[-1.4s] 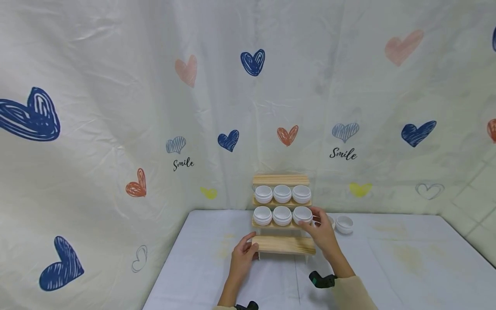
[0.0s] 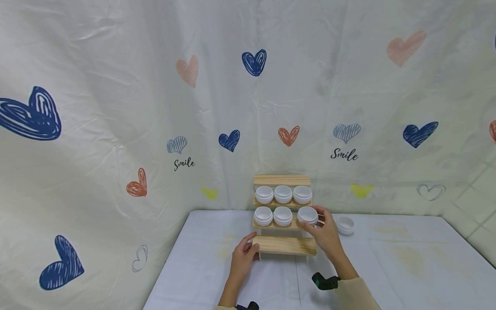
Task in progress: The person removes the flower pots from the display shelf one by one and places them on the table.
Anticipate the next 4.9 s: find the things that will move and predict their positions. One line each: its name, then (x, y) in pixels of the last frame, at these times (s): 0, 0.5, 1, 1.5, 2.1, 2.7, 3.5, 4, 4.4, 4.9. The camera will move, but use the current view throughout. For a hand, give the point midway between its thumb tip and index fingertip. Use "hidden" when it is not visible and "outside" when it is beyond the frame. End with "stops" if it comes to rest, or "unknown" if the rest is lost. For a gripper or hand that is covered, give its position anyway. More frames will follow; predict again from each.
small white flower pot: (308, 216) (310, 216) (314, 218) (322, 222) (327, 227) (328, 231) (331, 234) (331, 238) stops
right hand: (314, 214) (317, 214) (320, 216) (327, 221) (333, 226) (335, 230) (338, 234) (339, 238) stops

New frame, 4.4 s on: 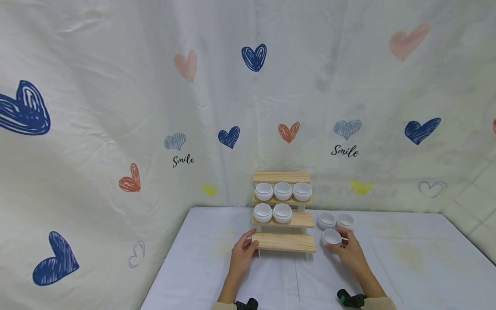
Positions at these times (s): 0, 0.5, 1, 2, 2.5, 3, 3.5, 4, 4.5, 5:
right hand: (339, 238) (339, 239) (339, 237) (339, 235) (340, 235) (340, 236) (340, 236) (340, 235) (343, 234) (354, 228)

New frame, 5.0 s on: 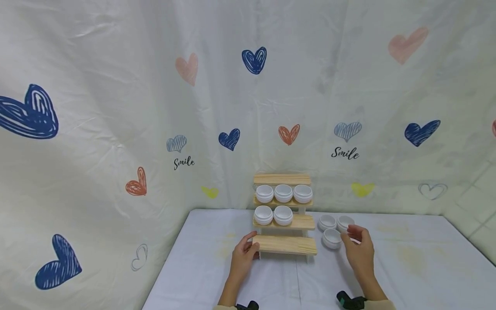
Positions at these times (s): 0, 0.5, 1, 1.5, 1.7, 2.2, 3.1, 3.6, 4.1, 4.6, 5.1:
right hand: (354, 230) (343, 227) (333, 228) (318, 225) (314, 221) (305, 215) (294, 213) stops

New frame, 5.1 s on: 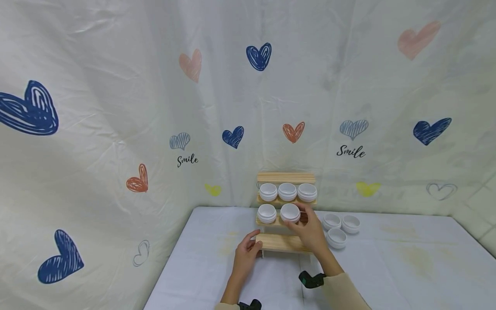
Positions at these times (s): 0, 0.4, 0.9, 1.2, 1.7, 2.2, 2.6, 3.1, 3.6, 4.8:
small white flower pot: (290, 214) (293, 214) (295, 216) (299, 218) (307, 221) (316, 227) (321, 229) (327, 231) (331, 231) (346, 233)
right hand: (296, 213) (299, 214) (302, 217) (305, 219) (314, 221) (322, 227) (328, 228) (334, 230) (337, 231) (354, 233)

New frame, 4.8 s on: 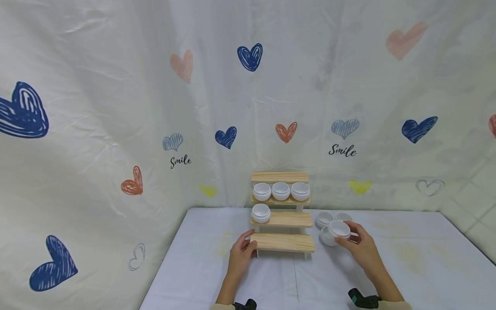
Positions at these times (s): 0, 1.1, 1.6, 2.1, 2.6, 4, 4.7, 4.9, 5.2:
small white flower pot: (339, 230) (348, 232) (354, 233) (352, 236) stops
right hand: (346, 230) (356, 232) (362, 234) (361, 236) stops

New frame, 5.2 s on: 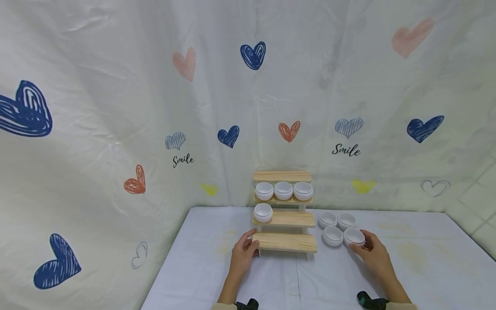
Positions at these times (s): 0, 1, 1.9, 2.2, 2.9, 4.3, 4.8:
right hand: (363, 238) (364, 237) (371, 224) (354, 224) (312, 225) (274, 211) (271, 212)

